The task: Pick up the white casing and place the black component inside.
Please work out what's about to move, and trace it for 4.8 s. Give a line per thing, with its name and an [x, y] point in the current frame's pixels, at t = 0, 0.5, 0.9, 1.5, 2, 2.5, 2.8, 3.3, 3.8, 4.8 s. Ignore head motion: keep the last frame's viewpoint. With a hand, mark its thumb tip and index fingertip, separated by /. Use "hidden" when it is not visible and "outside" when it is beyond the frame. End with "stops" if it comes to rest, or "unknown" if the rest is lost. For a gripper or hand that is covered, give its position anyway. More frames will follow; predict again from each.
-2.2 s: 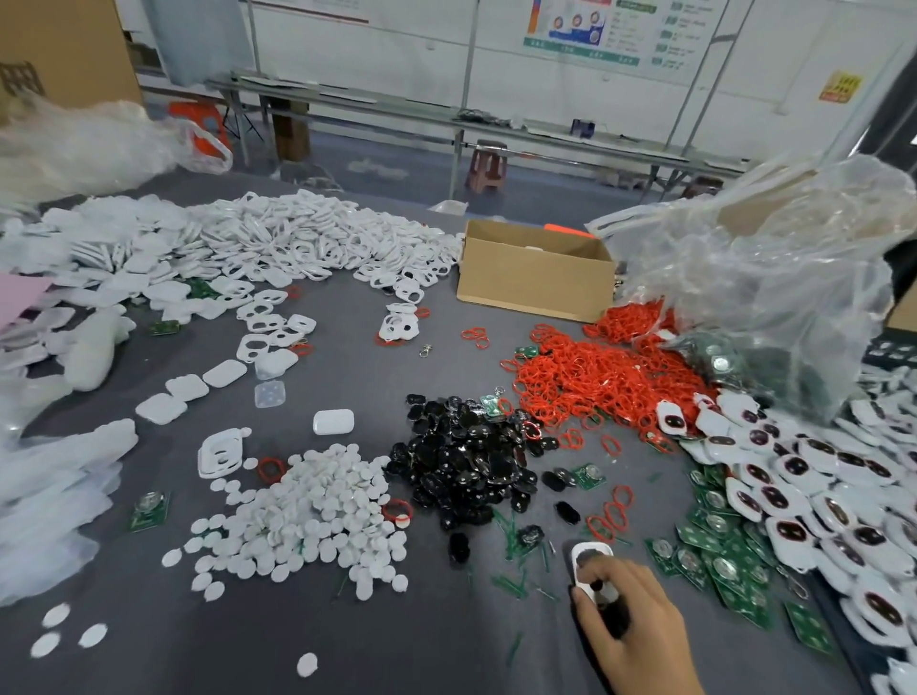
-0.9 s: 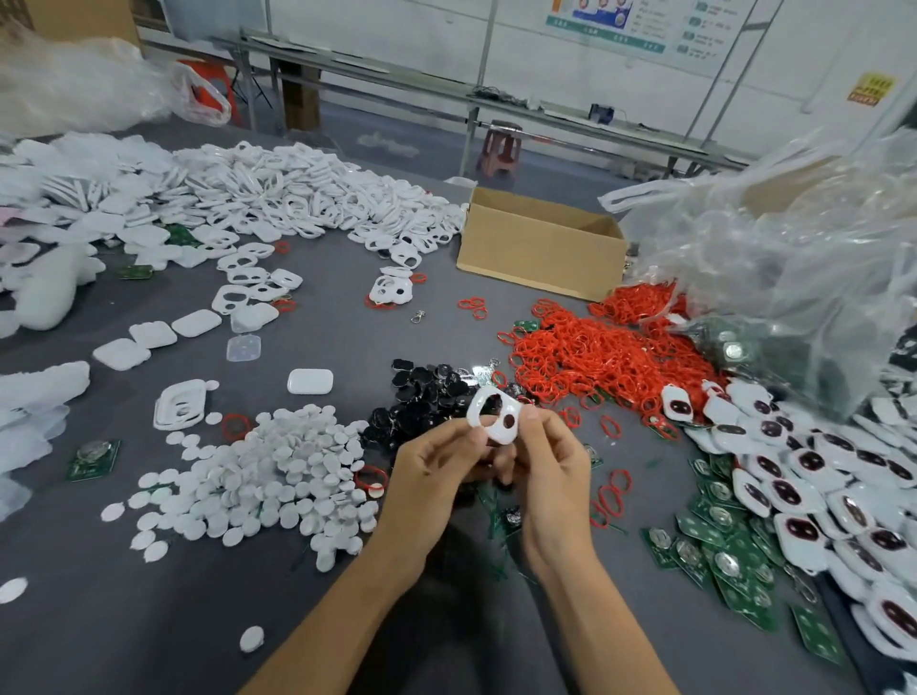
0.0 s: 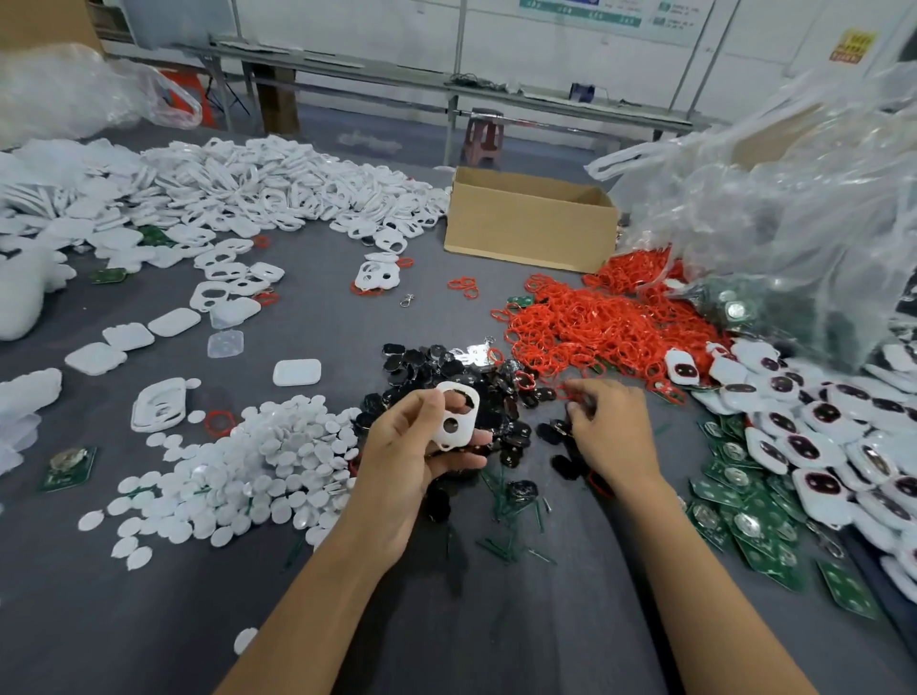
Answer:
white casing with two holes: [456, 414] [465, 425] [472, 429] [476, 441] [482, 444] [477, 442] [466, 417] [487, 436] stops
red oval ring: [565, 388] [562, 386] [572, 389] [476, 419] [488, 415] [495, 416] [498, 417] [489, 417] stops
left hand: [439, 390]/[468, 413] [458, 408]/[473, 415] [467, 413]/[479, 418] [477, 417]/[488, 417] [484, 423]/[493, 420] [489, 425]/[495, 420] [485, 430]/[469, 381] [499, 436]/[496, 404] [479, 413]/[508, 412] [491, 424]/[511, 412]
right hand: [578, 405]/[565, 385] [558, 389]/[558, 393] [564, 402]/[577, 379] [491, 434]/[486, 404] [491, 422]/[494, 404] [494, 419]/[489, 409] [505, 410]/[512, 404] [503, 412]/[510, 414] [499, 420]/[505, 420] [492, 428]/[504, 409]

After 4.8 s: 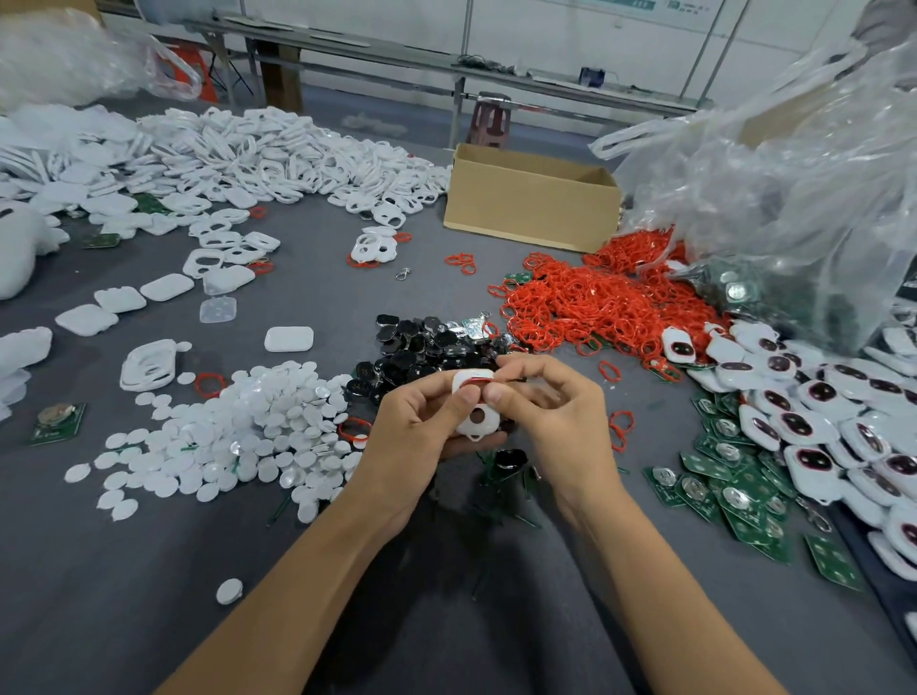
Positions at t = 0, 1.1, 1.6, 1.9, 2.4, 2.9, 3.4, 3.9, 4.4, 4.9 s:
red oval ring: [476, 388] [489, 380] [480, 387] [479, 386] [482, 388] [482, 389] [485, 395] [489, 407] [478, 398] [469, 388]
right hand: [482, 394]/[494, 375] [501, 378]/[503, 377] [497, 383]/[496, 388] [495, 385]/[493, 394] [493, 386]/[491, 397] [483, 396]/[494, 375] [494, 390]/[481, 382] [494, 404]/[488, 390] [483, 383]/[482, 387] [485, 383]/[474, 371]

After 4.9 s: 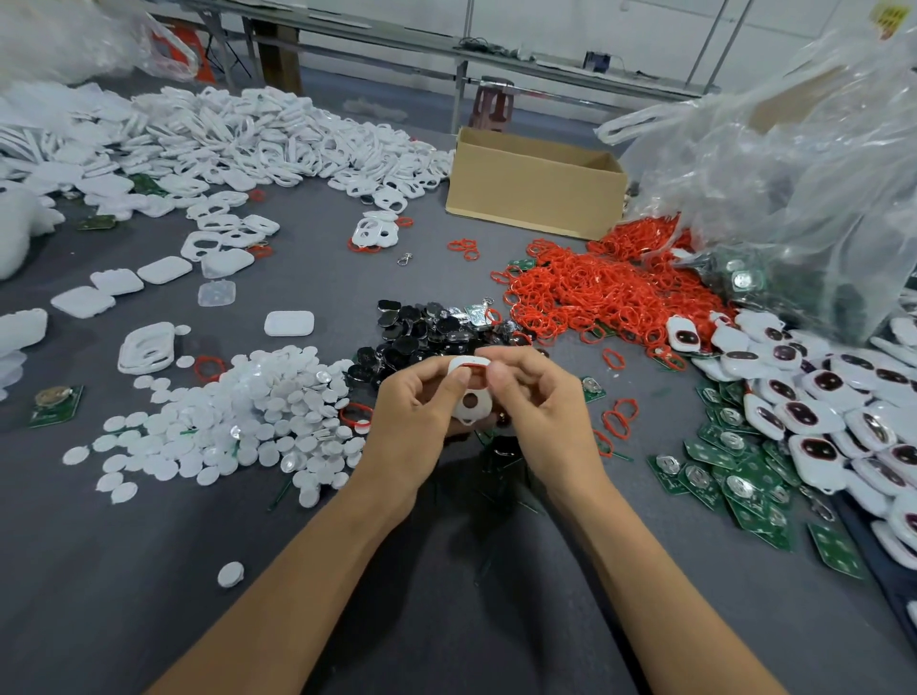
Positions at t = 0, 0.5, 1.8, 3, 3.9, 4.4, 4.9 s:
white casing with two holes: [468, 390] [449, 371] [475, 389] [480, 396] [469, 386] [466, 392] [464, 397]
red oval ring: [471, 374] [450, 358] [475, 381] [484, 382] [456, 386] [452, 388] [448, 390]
black oval component: [503, 447] hidden [478, 383] [486, 383] [452, 387] [447, 388] [443, 390]
left hand: [466, 371]/[485, 364] [449, 358]/[464, 353] [477, 380]/[479, 355] [472, 381]/[472, 357] [465, 384]/[479, 376] unknown
right hand: [488, 368]/[476, 356] [502, 425]/[493, 415] [500, 384]/[493, 360] [494, 385]/[502, 351] [499, 388]/[494, 345] [346, 376]/[346, 370] [429, 351]/[430, 346]

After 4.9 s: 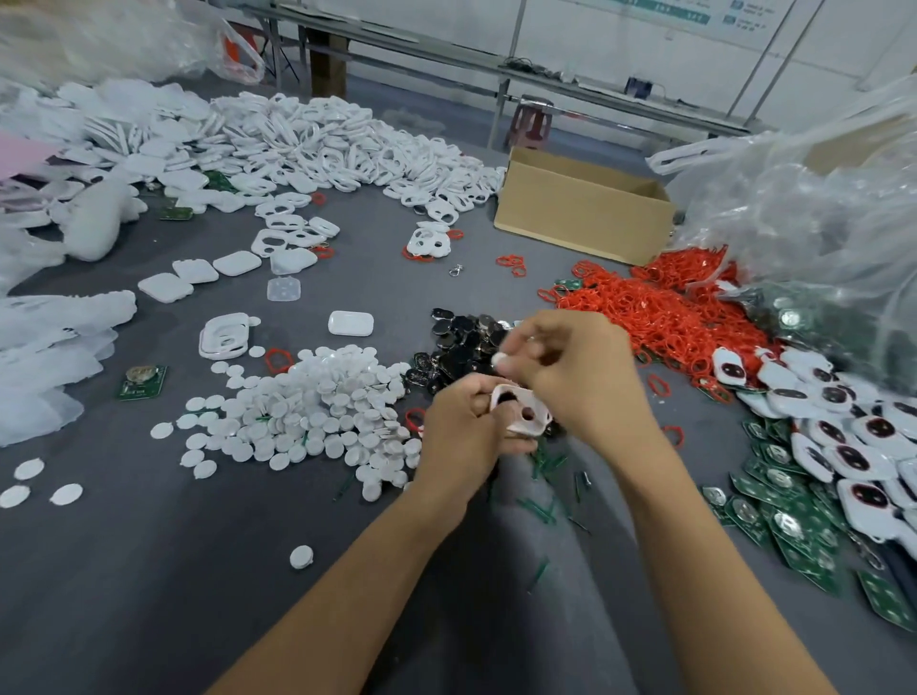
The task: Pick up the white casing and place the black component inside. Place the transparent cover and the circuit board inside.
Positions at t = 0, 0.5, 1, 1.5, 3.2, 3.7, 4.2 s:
small white round button: [500, 361] [526, 402] [525, 412] [526, 416] hidden hidden hidden
right hand: [496, 363]/[500, 359] [532, 403]/[526, 399] [524, 413]/[522, 411] [526, 412]/[535, 390] unknown

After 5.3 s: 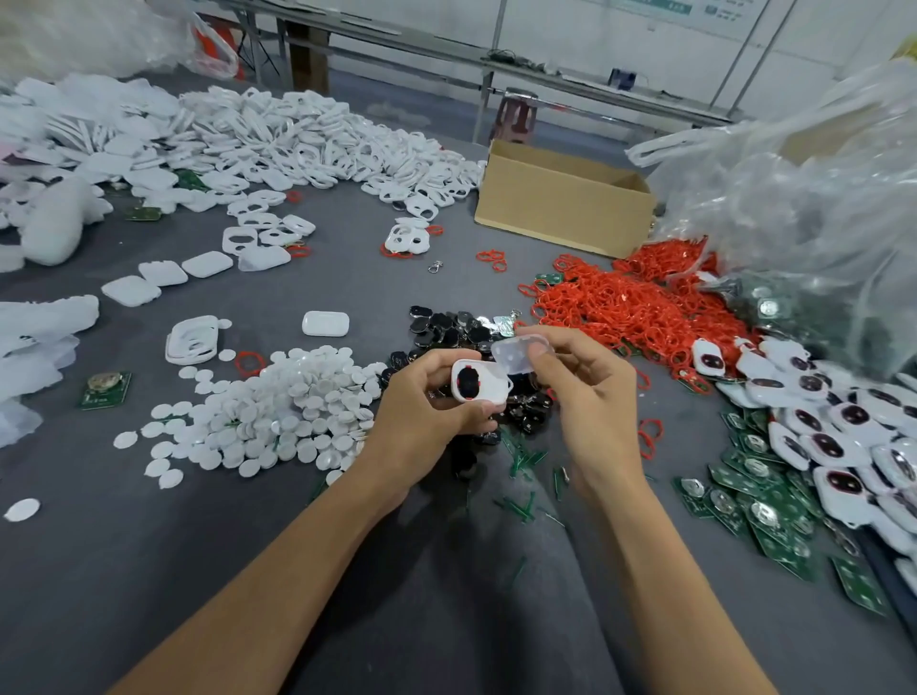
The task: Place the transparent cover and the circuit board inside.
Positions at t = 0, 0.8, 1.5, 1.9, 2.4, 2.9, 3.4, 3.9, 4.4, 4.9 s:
transparent cover: [519, 353] [486, 392] [475, 384] [474, 379] [472, 384] [474, 387] [471, 381] hidden hidden hidden
green circuit board: [615, 404] [615, 404] [615, 404] [615, 404] [615, 404] [609, 406] [543, 349] [465, 373] [467, 379] [469, 380]
left hand: [496, 410]/[488, 362] [503, 415]/[499, 372] [492, 407]/[486, 365] [468, 374]/[482, 359] [461, 376]/[480, 363] [463, 379]/[478, 368] [481, 401]/[475, 364] stops
right hand: [531, 347]/[517, 337] [468, 371]/[459, 357] [497, 377]/[473, 362] [495, 365]/[484, 357] [491, 364]/[483, 365] [607, 419]/[613, 397] [539, 358]/[551, 333] [460, 377]/[474, 355] [472, 384]/[476, 362] [476, 384]/[478, 369]

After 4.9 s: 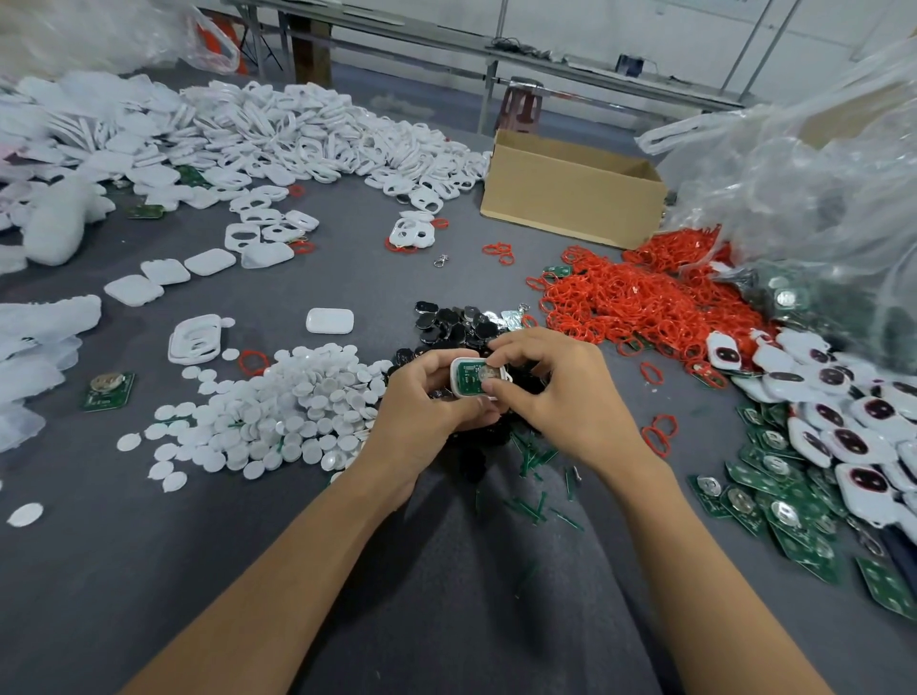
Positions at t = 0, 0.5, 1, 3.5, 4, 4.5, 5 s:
white back cover: [133, 289] [133, 289] [133, 289] hidden hidden hidden [537, 371]

